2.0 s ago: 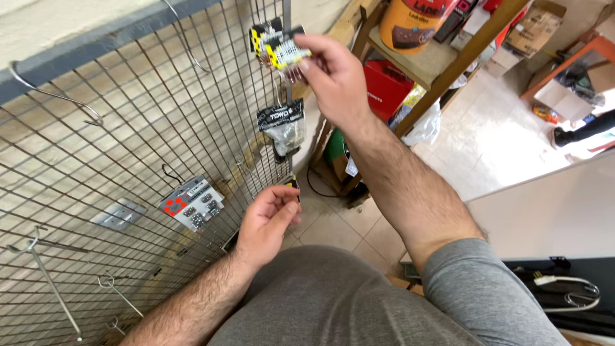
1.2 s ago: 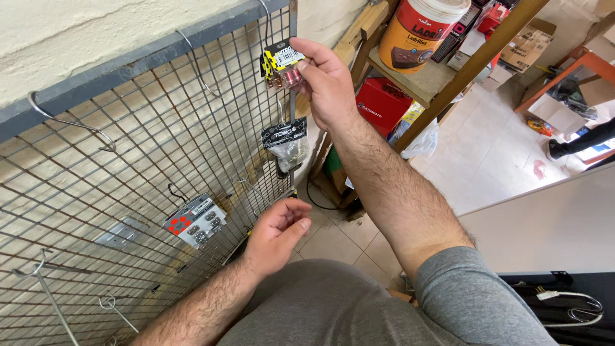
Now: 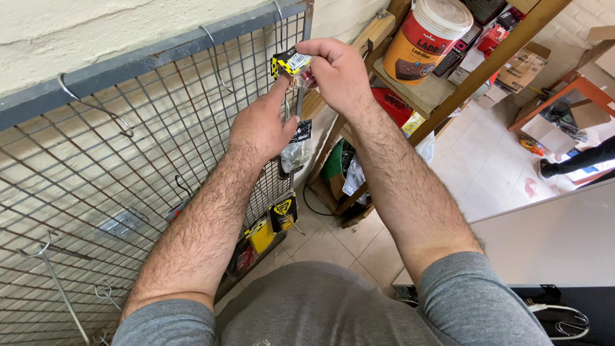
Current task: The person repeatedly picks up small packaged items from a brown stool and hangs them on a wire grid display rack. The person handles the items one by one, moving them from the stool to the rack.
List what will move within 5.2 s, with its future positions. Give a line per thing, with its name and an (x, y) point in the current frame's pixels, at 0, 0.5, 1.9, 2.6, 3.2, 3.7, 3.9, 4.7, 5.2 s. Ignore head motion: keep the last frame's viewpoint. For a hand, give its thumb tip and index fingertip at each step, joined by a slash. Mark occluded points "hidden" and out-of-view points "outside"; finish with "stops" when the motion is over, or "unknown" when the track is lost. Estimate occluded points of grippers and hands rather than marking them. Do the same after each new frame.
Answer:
small black-and-yellow packet of red valve caps: (297, 66) (292, 72) hidden hidden hidden (308, 77) (308, 77) hidden hidden
small black-and-yellow packet of red valve caps: hidden hidden outside outside (470, 318) (410, 263) (380, 245) (305, 47) (296, 60)
left hand: (294, 121)/(287, 73) (293, 125)/(288, 82) outside outside (469, 302)/(473, 306) (404, 251)/(405, 252) (372, 236)/(370, 239) (301, 209)/(305, 204) (309, 210)/(312, 206)
right hand: (318, 63)/(297, 49) (308, 74)/(293, 60) outside outside (459, 331)/(476, 316) (407, 278)/(416, 259) (378, 256)/(381, 238) (305, 60)/(304, 47) (297, 89)/(298, 68)

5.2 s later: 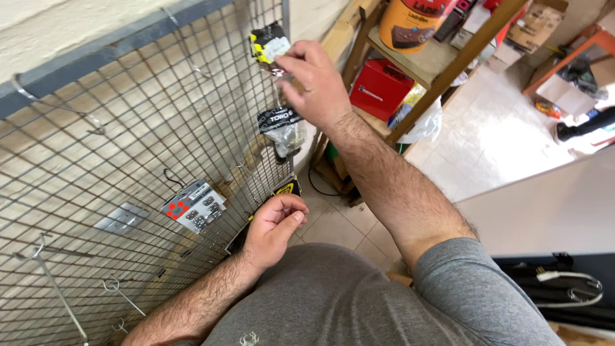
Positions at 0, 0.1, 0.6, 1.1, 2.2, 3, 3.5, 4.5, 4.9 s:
small black-and-yellow packet of orange valve caps: outside outside outside outside outside (459, 289) (413, 249) (283, 30) (272, 33)
left hand: (299, 214)/(303, 210) (307, 217)/(310, 213) (396, 236)/(400, 234) (472, 317)/(482, 320) (472, 317)/(473, 316) (466, 291)/(472, 281) (408, 241)/(413, 236) (314, 213)/(315, 210) (316, 214)/(316, 210)
right hand: (278, 83)/(276, 59) (290, 104)/(289, 84) (420, 307)/(419, 309) outside outside (464, 302)/(473, 293) (412, 261)/(418, 248) (287, 43)/(289, 39) (288, 49)/(280, 41)

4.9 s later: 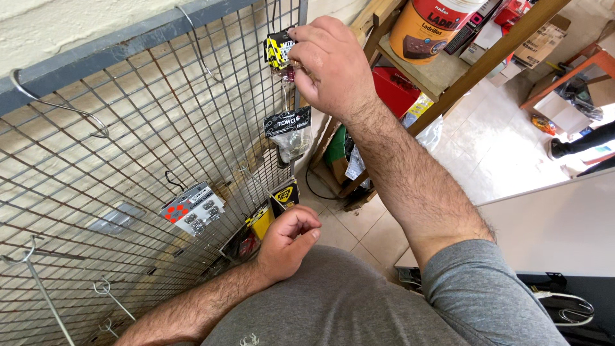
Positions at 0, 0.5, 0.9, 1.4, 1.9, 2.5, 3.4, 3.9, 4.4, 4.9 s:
small black-and-yellow packet of orange valve caps: (284, 47) (295, 53) stops
small black-and-yellow packet of red valve caps: hidden hidden hidden hidden hidden outside (491, 314) (381, 234) (309, 124) (245, 81)
left hand: (316, 230)/(317, 226) (332, 229)/(333, 228) (422, 272)/(428, 271) (509, 343)/(514, 341) outside outside (501, 311)/(499, 313) (391, 234)/(388, 233) (241, 115)/(216, 62) (232, 113)/(231, 74)
right hand: (300, 64)/(292, 55) (337, 180)/(338, 168) (436, 310)/(436, 308) outside outside outside (505, 328)/(508, 319) (384, 245)/(389, 240) (311, 122)/(306, 120) (265, 88)/(245, 84)

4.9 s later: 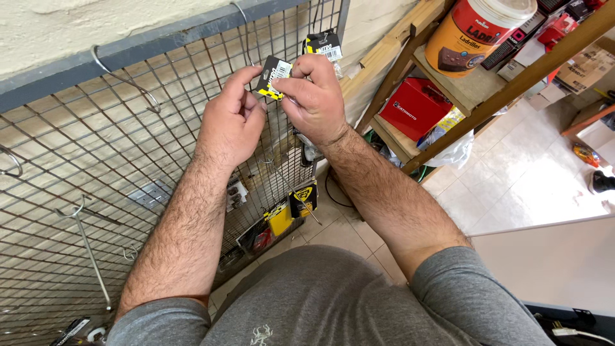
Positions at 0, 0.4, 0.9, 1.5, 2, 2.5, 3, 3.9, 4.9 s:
small black-and-yellow packet of gold valve caps: outside outside outside outside outside outside outside (445, 286) (277, 86)
left hand: (259, 107)/(262, 70) (259, 108)/(261, 70) (271, 143)/(257, 107) (450, 320)/(467, 316) outside outside outside (464, 285)/(466, 285) (265, 79)/(267, 72)
right hand: (292, 86)/(273, 81) (273, 86)/(277, 89) (276, 121)/(266, 107) (438, 333)/(439, 329) outside outside outside (461, 296)/(461, 304) (291, 76)/(293, 91)

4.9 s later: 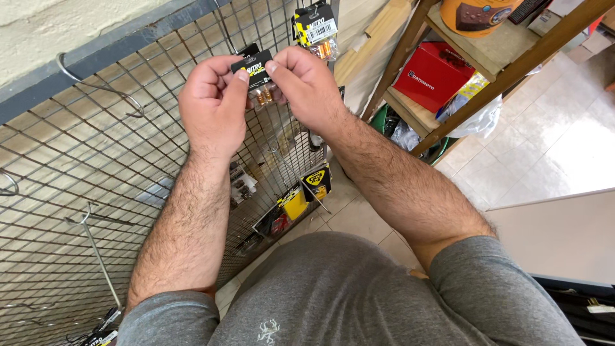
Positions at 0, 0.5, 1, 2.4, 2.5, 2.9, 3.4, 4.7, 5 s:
small black-and-yellow packet of gold valve caps: (256, 77) (249, 72) hidden hidden hidden hidden (313, 73) hidden hidden
small black-and-yellow packet of bronze valve caps: hidden hidden hidden outside outside outside (456, 235) (265, 67) (266, 59)
left hand: (242, 71)/(243, 63) (246, 90)/(226, 64) (416, 240)/(424, 226) outside outside outside (446, 225)/(450, 226) (246, 64)/(245, 51) (266, 76)/(240, 50)
right hand: (269, 64)/(274, 80) (260, 66)/(272, 84) (394, 242)/(394, 237) outside outside outside (482, 240)/(476, 250) (277, 54)/(286, 80) (283, 61)/(292, 78)

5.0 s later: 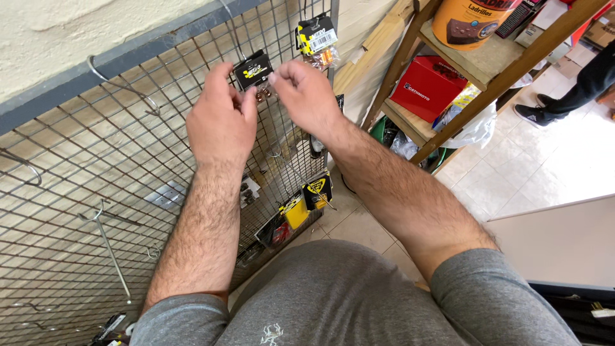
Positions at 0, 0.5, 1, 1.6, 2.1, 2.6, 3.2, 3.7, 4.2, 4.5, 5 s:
small black-and-yellow packet of black valve caps: hidden hidden outside outside outside (516, 285) (350, 148) (266, 71) (260, 67) (274, 67) hidden
left hand: (256, 90)/(231, 67) (415, 245)/(422, 233) outside outside outside (495, 276)/(490, 276) (335, 144)/(338, 141) (245, 63)/(249, 71) (252, 73)/(239, 71) (299, 120)/(283, 130) (435, 267)/(440, 260)
right hand: (272, 76)/(281, 92) (421, 247)/(418, 244) outside outside outside (507, 293)/(503, 294) (357, 146)/(358, 154) (276, 60)/(281, 75) (269, 62)/(283, 78) (313, 130)/(313, 120) (450, 326)/(450, 325)

